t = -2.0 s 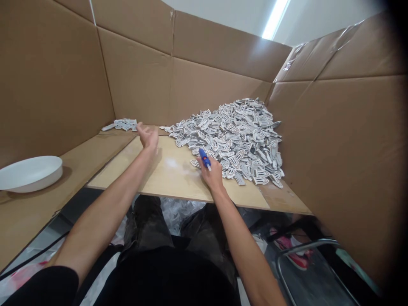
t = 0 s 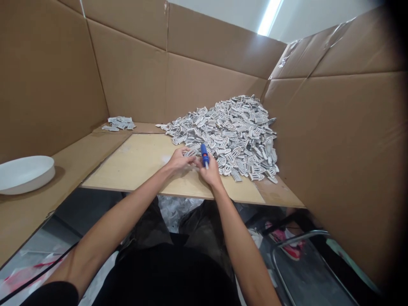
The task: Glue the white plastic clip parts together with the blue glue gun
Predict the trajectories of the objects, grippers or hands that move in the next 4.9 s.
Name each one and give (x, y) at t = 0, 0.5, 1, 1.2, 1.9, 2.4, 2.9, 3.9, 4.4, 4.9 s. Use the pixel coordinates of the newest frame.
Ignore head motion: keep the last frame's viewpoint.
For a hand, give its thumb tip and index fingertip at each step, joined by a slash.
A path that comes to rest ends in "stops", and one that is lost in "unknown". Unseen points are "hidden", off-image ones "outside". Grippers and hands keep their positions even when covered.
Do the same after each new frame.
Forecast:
left hand: (198, 158)/(193, 154) (199, 155)/(191, 152) (200, 163)/(201, 158) (201, 159)/(200, 157) (201, 157)/(199, 158) (190, 149)/(187, 148) (193, 152)/(188, 150) (193, 155)/(189, 150) (186, 151)/(183, 153) (188, 149)/(186, 150)
right hand: (197, 159)/(201, 159) (200, 156)/(203, 158) (200, 158)/(205, 159) (201, 157)/(205, 159) (200, 155)/(207, 159) (196, 154)/(200, 163) (192, 156)/(195, 163) (192, 157)/(196, 166) (199, 152)/(202, 161) (194, 156)/(198, 165)

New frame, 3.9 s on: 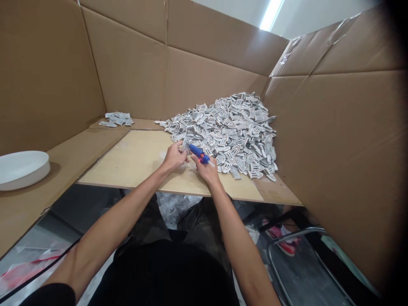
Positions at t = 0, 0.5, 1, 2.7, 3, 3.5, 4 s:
blue glue gun: (199, 153) (206, 151) (200, 153) (200, 153) (200, 153) (189, 157) (202, 150)
white plastic clip part: (184, 146) (183, 150) (183, 151) (135, 108) hidden hidden hidden
left hand: (192, 152)/(188, 148) (185, 148)/(182, 150) (187, 147)/(185, 147) (136, 109)/(135, 109) (168, 132)/(167, 127) (172, 147)/(174, 142) unknown
right hand: (191, 154)/(195, 163) (199, 149)/(202, 159) (193, 153)/(197, 162) (193, 154)/(200, 161) (193, 156)/(198, 160) (189, 165)/(189, 160) (198, 157)/(198, 155)

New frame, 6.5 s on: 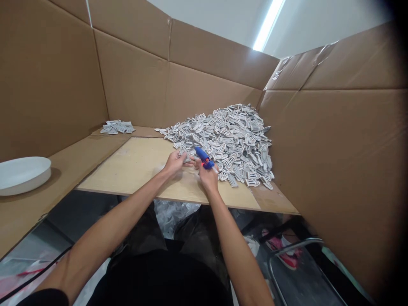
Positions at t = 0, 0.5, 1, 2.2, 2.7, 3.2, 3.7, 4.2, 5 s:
blue glue gun: (203, 156) (199, 160) (199, 160) (196, 159) (213, 156) (220, 157) (216, 156) (200, 160) (198, 160)
left hand: (191, 154)/(189, 154) (191, 158)/(189, 155) (193, 159)/(191, 157) (192, 160)/(187, 155) (191, 158)/(186, 154) (188, 159)/(184, 155) stops
right hand: (197, 157)/(196, 165) (195, 158)/(192, 167) (194, 160)/(192, 168) (192, 163)/(195, 166) (207, 154)/(205, 164) (215, 154)/(213, 162) (211, 154)/(210, 160) (197, 158)/(197, 171) (193, 160)/(194, 168)

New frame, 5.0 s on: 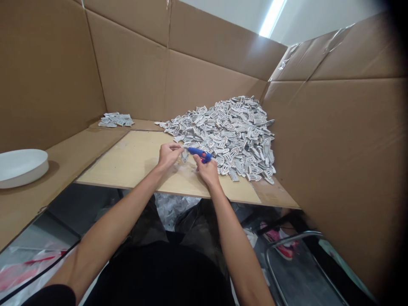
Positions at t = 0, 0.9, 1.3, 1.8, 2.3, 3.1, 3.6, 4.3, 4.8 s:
blue glue gun: (200, 154) (200, 154) (192, 158) (202, 152) (204, 152) (192, 154) (195, 153) (209, 147) (208, 148)
white plastic clip part: (184, 155) (185, 154) (183, 154) (171, 148) hidden hidden hidden hidden hidden
white plastic clip part: hidden hidden hidden hidden hidden (176, 144) (177, 152) (192, 150) (191, 149)
left hand: (186, 149)/(182, 147) (185, 149)/(182, 147) (183, 148)/(181, 147) (170, 143)/(165, 143) (143, 128)/(140, 125) (177, 146)/(174, 142) (186, 152)/(178, 148) (194, 150)/(192, 142) (195, 152)/(191, 142)
right hand: (194, 153)/(195, 162) (193, 154)/(194, 161) (187, 159)/(191, 162) (197, 153)/(200, 158) (198, 153)/(202, 158) (192, 164)/(194, 158) (194, 160)/(193, 156) (195, 151)/(200, 151) (196, 151)/(200, 152)

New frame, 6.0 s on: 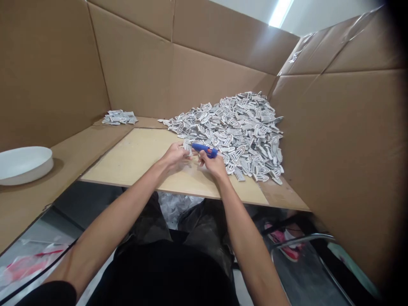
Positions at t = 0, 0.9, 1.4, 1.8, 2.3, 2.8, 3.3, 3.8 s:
blue glue gun: (205, 150) (203, 151) (212, 146) (222, 146) (210, 147) (206, 149) stops
left hand: (192, 154)/(193, 146) (192, 154)/(192, 145) (194, 151)/(189, 143) (193, 151)/(190, 147) (187, 144)/(185, 146) (190, 145)/(188, 150) stops
right hand: (200, 148)/(200, 159) (195, 152)/(198, 160) (203, 146)/(208, 154) (216, 141)/(212, 147) (206, 144)/(203, 155) (201, 147)/(201, 161) (199, 148)/(203, 162) (199, 149)/(200, 158)

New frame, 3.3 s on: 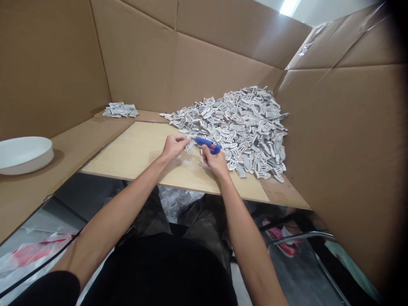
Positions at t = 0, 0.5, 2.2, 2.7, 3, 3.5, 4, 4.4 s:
blue glue gun: (208, 144) (208, 145) (229, 143) (219, 145) (212, 147) (217, 144) stops
right hand: (202, 143)/(205, 157) (201, 144)/(202, 153) (225, 139)/(221, 145) (213, 152)/(215, 148) (208, 157)/(210, 151) (209, 153)/(210, 151) (205, 147)/(208, 150) (203, 150)/(207, 150)

